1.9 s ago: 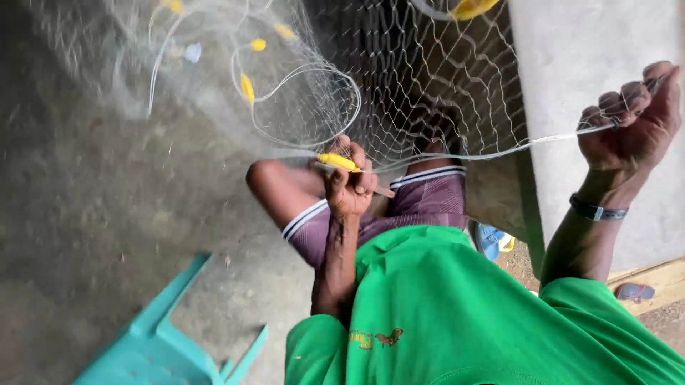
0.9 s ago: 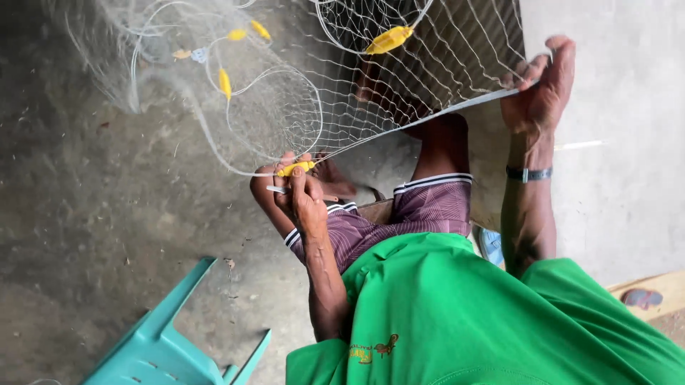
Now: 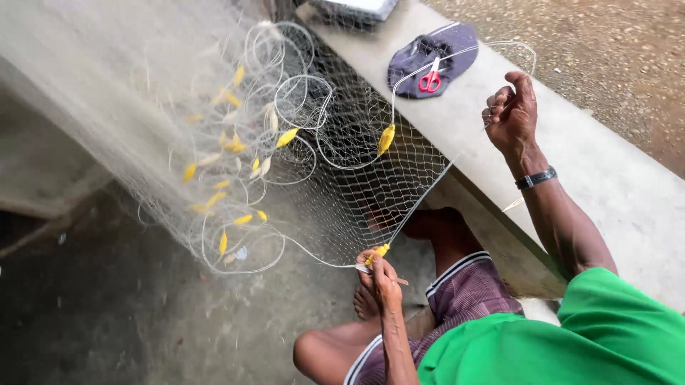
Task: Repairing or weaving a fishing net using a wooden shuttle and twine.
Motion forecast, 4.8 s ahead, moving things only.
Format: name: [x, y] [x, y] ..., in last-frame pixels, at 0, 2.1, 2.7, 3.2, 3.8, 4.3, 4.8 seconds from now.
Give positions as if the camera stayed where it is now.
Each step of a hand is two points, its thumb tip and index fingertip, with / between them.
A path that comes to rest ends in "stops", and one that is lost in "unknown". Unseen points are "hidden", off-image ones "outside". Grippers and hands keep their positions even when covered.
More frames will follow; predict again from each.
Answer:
white fishing net with yellow floats: [268, 139] [315, 228] [355, 190] [324, 187] [331, 223] [327, 247] [321, 252]
thin metal knife: [382, 275] [372, 286] [366, 282] [338, 243] [338, 304] [342, 308] [358, 305]
left hand: [375, 255]/[373, 254] [372, 265]/[368, 259] [355, 262]/[363, 255] [314, 230]/[319, 220] [322, 288]/[327, 279] [330, 292]/[332, 283] [345, 286]/[347, 278]

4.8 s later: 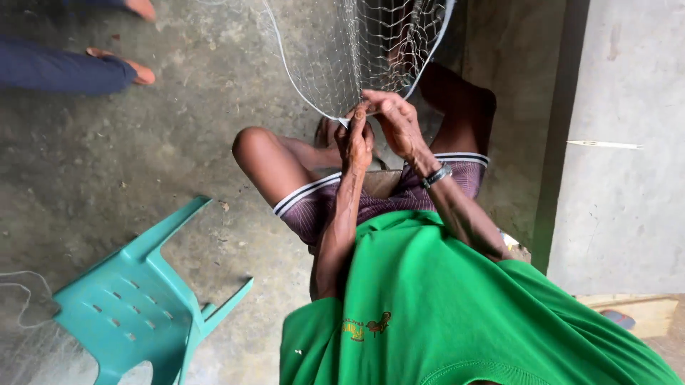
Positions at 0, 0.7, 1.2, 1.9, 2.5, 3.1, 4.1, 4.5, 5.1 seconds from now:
white fishing net with yellow floats: [359, 53] outside outside [449, 27] [464, 164] [366, 159] [353, 161] [357, 157] [376, 147]
thin metal knife: [359, 139] hidden hidden hidden [389, 162] [288, 246] [295, 266] [283, 267] [284, 266]
small wooden stool: [382, 183] [374, 183] [368, 184] [368, 217] [376, 263] stops
left hand: [358, 113]/[364, 106] [398, 159]/[390, 168] [405, 188]/[395, 200] [403, 214]/[400, 213] [357, 131]/[400, 124] [270, 228]/[271, 218] [275, 256]/[274, 250] [257, 256]/[257, 241] [265, 253]/[263, 248]
right hand: [387, 105]/[377, 90] [494, 63]/[477, 60] [496, 28]/[480, 22] [543, 109]/[521, 107] [625, 294]/[597, 292] [566, 183]/[540, 180] [556, 149]/[530, 148] [546, 180]/[524, 180] [562, 224]/[541, 216]

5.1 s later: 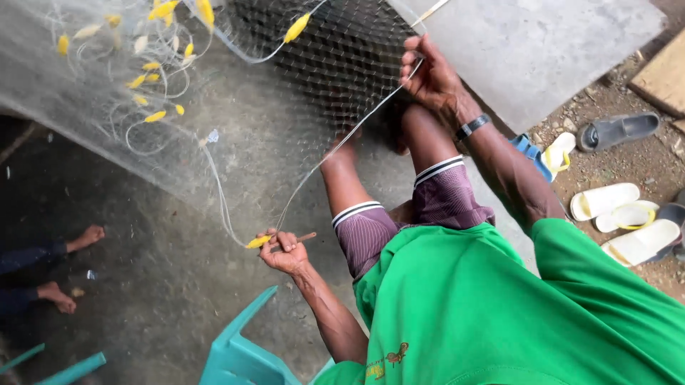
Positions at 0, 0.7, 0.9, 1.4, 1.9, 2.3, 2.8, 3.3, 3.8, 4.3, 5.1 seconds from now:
white fishing net with yellow floats: [246, 86] [293, 150] [298, 150] [334, 84] [293, 77] [281, 87] [234, 99] [231, 94] [206, 112] [202, 80] [182, 3]
thin metal knife: [291, 242] [332, 220] [332, 215] [332, 162] [316, 166] [319, 177] [311, 196] [308, 197] [290, 214] [314, 196] [284, 176]
left hand: [269, 238]/[263, 233] [330, 207]/[325, 196] [330, 202]/[326, 193] [305, 145]/[324, 130] [295, 153]/[302, 146] [299, 162]/[305, 155] [293, 183]/[295, 173] [288, 185]/[290, 173] [275, 202]/[277, 191] [296, 182]/[298, 171] [296, 155]/[290, 152]
right hand: [424, 32]/[406, 42] [338, 157]/[328, 158] [346, 152]/[338, 153] [404, 86]/[397, 86] [411, 24]/[408, 26] [386, 27]/[381, 31] [337, 78]/[310, 99] [319, 44]/[311, 62] [277, 94]/[255, 105] [287, 44]/[289, 55] [310, 32]/[311, 29]

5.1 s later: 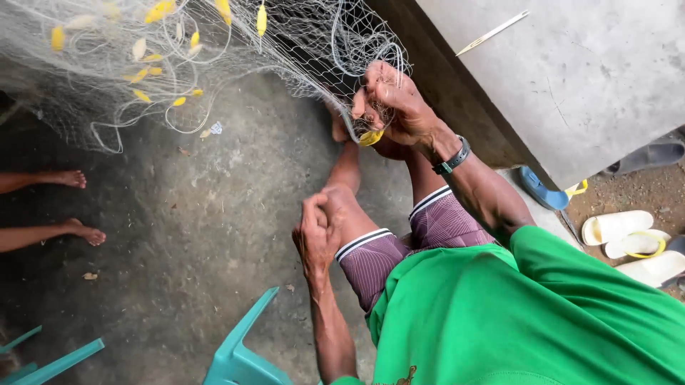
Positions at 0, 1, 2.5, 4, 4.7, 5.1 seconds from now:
white fishing net with yellow floats: [225, 53] [217, 49] outside [190, 42] [207, 62] [207, 66]
thin metal knife: [319, 230] hidden [495, 84] [557, 80] stops
wooden netting shuttle: [492, 33] [492, 33] [492, 33] hidden [345, 152] [349, 131]
left hand: [335, 211]/[325, 200] [329, 133]/[343, 129] [483, 90]/[480, 94] [318, 200]/[323, 187] [339, 162]/[337, 155] [354, 145]/[337, 127]
right hand: [373, 92]/[373, 86] [355, 120]/[356, 112] [371, 96]/[359, 69] [369, 108]/[371, 106] [374, 124]/[374, 120] [374, 127]/[375, 122]

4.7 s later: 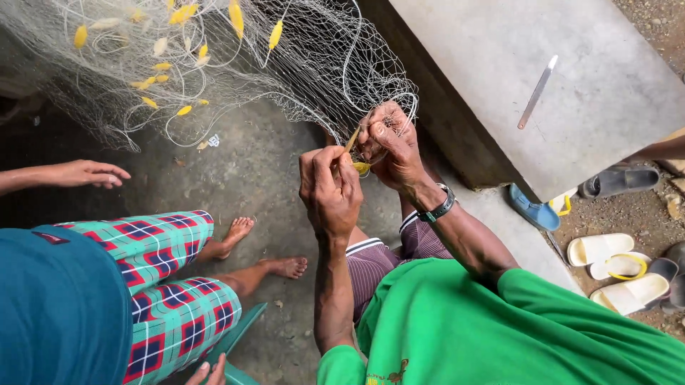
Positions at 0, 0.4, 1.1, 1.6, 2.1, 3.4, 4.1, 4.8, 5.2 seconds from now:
white fishing net with yellow floats: [225, 59] [228, 57] [242, 54] [240, 49] [242, 51] [223, 51] [217, 58] stops
wooden netting shuttle: [347, 150] [353, 128] [361, 147] [304, 90] [262, 85] [236, 151] [333, 146] [348, 184] [346, 170]
left hand: [342, 156]/[341, 149] [358, 136]/[343, 119] [363, 155]/[351, 144] [303, 88]/[297, 87] [241, 75]/[240, 76] [232, 151]/[228, 146] [335, 154]/[329, 143] [331, 185]/[337, 178] [329, 159]/[334, 149]
right hand: [375, 124]/[375, 121] [376, 122]/[377, 119] [381, 126]/[382, 123] [379, 119]/[380, 116] [378, 119]/[378, 113] [358, 140]/[362, 114] [346, 147]/[356, 122] [347, 134]/[358, 114] [344, 142]/[354, 116]

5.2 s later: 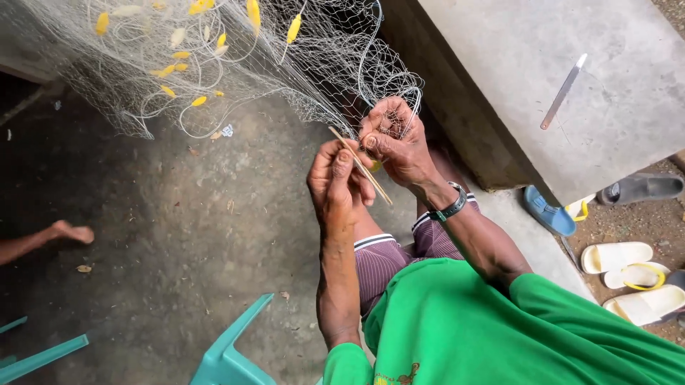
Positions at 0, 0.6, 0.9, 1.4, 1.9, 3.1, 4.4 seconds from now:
white fishing net with yellow floats: [236, 53] [245, 58] [243, 60] [247, 67] [249, 71] [252, 60] [248, 63]
wooden netting shuttle: [361, 166] [346, 184] [350, 217] [279, 290] [109, 75] [361, 165] hidden
left hand: [344, 154]/[350, 145] [338, 189]/[344, 179] [354, 240]/[349, 216] [277, 307]/[278, 282] [98, 71]/[103, 64] [357, 169]/[357, 164] [367, 148]/[362, 139]
right hand: [361, 137]/[372, 112] [348, 150]/[361, 126] [346, 154]/[355, 130] [356, 154]/[366, 131] [346, 160]/[361, 144] [371, 135]/[390, 122] [362, 146]/[382, 135]

